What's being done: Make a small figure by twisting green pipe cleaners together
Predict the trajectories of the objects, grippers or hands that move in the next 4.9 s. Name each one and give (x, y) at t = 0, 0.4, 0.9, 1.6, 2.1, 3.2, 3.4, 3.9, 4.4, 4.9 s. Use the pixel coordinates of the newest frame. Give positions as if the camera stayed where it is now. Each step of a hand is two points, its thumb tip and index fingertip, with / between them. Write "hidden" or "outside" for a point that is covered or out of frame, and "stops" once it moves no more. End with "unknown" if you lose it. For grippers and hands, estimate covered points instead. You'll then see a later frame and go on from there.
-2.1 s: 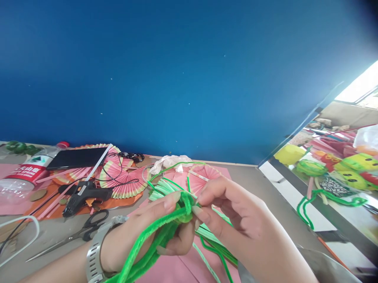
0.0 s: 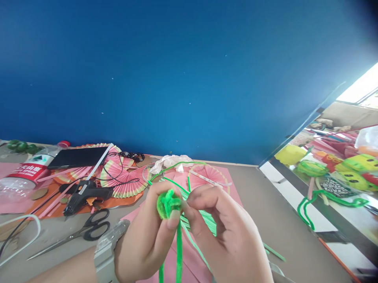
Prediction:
green pipe cleaner figure: (169, 205) (161, 203) (171, 202) (170, 213) (169, 215) (172, 217) (171, 211) (175, 204) (178, 208) (181, 214)
left hand: (173, 209)/(183, 198) (167, 210)/(172, 188) (172, 210)/(180, 188) (175, 227)/(181, 198) (174, 229)/(182, 201) (182, 228)/(191, 201) (180, 215)/(193, 202) (178, 213)/(185, 232) (173, 201)/(182, 232) (186, 222)/(190, 220)
right hand: (192, 205)/(192, 216) (178, 226)/(177, 204) (192, 217)/(185, 202) (186, 207)/(192, 214) (185, 208)/(198, 220) (196, 210)/(195, 226) (200, 215)/(191, 223) (197, 212)/(188, 217) (194, 215)/(193, 241) (202, 195)/(195, 217)

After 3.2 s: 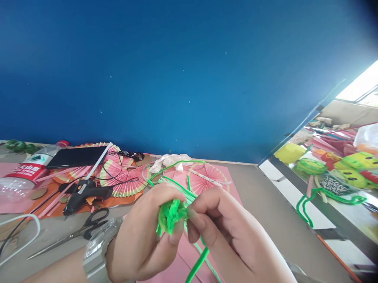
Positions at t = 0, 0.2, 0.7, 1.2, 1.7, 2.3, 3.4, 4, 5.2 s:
green pipe cleaner figure: (172, 215) (170, 210) (175, 202) (177, 206) (181, 213) (177, 221) (174, 191) (173, 205) (175, 202)
left hand: (182, 226)/(191, 200) (179, 214)/(192, 200) (177, 211)/(184, 230) (172, 200)/(182, 230) (186, 220)/(190, 218) (186, 232)/(187, 230) (179, 192)/(193, 203) (179, 211)/(188, 195) (186, 217)/(187, 198)
right hand: (196, 209)/(195, 225) (200, 213)/(191, 222) (197, 210)/(187, 216) (193, 213)/(193, 240) (201, 193)/(195, 216) (191, 227)/(200, 236) (191, 207)/(186, 218) (192, 206)/(196, 223) (197, 215)/(197, 234)

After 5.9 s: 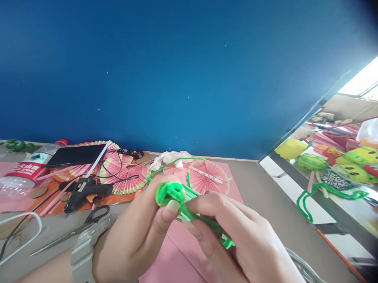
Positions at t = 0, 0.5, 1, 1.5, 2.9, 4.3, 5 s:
green pipe cleaner figure: (171, 195) (174, 195) (175, 201) (174, 199) (182, 199) (176, 207) (179, 199)
left hand: (176, 197)/(190, 200) (181, 198)/(185, 213) (180, 211)/(181, 213) (178, 208)/(179, 216) (179, 194)/(191, 187) (181, 207)/(188, 216) (173, 190)/(194, 184)
right hand: (193, 220)/(189, 225) (192, 212)/(185, 203) (193, 214)/(185, 213) (190, 216)/(183, 217) (199, 210)/(195, 213) (199, 221)/(202, 233) (196, 211)/(188, 208)

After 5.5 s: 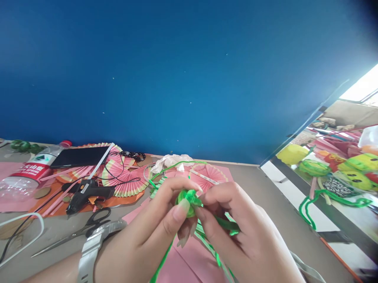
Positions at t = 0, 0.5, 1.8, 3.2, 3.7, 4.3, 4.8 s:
green pipe cleaner figure: (188, 202) (189, 207) (179, 191) (178, 193) (175, 191) (176, 193) (175, 199)
left hand: (182, 199)/(203, 192) (182, 197)/(200, 198) (172, 181)/(182, 181) (173, 181)/(178, 182) (171, 180)/(180, 186) (175, 188)/(187, 181) (176, 195)/(184, 191)
right hand: (202, 208)/(203, 210) (202, 206)/(201, 210) (192, 212)/(183, 199) (185, 209)/(185, 200) (186, 207)/(184, 193) (190, 207)/(185, 198) (190, 209)/(186, 207)

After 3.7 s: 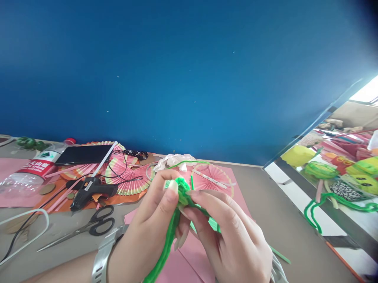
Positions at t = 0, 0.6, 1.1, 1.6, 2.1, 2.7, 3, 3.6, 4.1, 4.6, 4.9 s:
green pipe cleaner figure: (181, 191) (182, 193) (181, 199) (179, 206) (180, 209) (177, 214) (190, 195) (181, 198) (196, 223) (197, 219) (196, 211)
left hand: (177, 180)/(185, 186) (181, 188)/(192, 181) (182, 196)/(190, 191) (177, 200)/(188, 195) (176, 201)/(193, 199) (172, 208)/(197, 201) (184, 199)/(201, 186) (181, 191)/(194, 210) (202, 232)/(203, 239) (195, 225)/(196, 214) (187, 213)/(195, 213)
right hand: (191, 207)/(190, 193) (195, 208)/(190, 198) (196, 210)/(192, 208) (195, 213)/(194, 210) (199, 217)/(194, 218) (193, 224)/(201, 216) (206, 210)/(202, 216) (206, 217)/(207, 227) (208, 211)/(215, 218) (210, 203)/(214, 215) (199, 207)/(218, 212)

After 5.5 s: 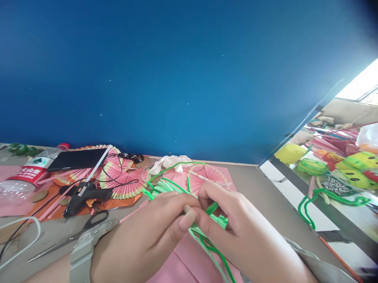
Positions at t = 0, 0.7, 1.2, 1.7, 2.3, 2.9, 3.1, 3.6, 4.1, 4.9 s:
green pipe cleaner figure: (190, 216) (185, 213) (184, 230) (188, 218) (189, 247) (189, 229) (189, 221) (178, 199) (180, 198) (183, 206)
left hand: (191, 213)/(203, 225) (182, 211)/(202, 209) (186, 211)/(189, 225) (181, 203)/(194, 212) (190, 250)/(202, 251) (189, 236)/(197, 229) (189, 225)/(195, 217) (183, 204)/(189, 190) (188, 204)/(192, 202) (192, 215)/(196, 202)
right hand: (194, 207)/(209, 218) (194, 202)/(210, 216) (199, 217)/(205, 220) (203, 203)/(217, 214) (198, 222)/(202, 224) (205, 205)/(218, 214) (207, 203)/(215, 216) (205, 211)/(195, 216) (196, 203)/(189, 211) (200, 210)/(187, 202)

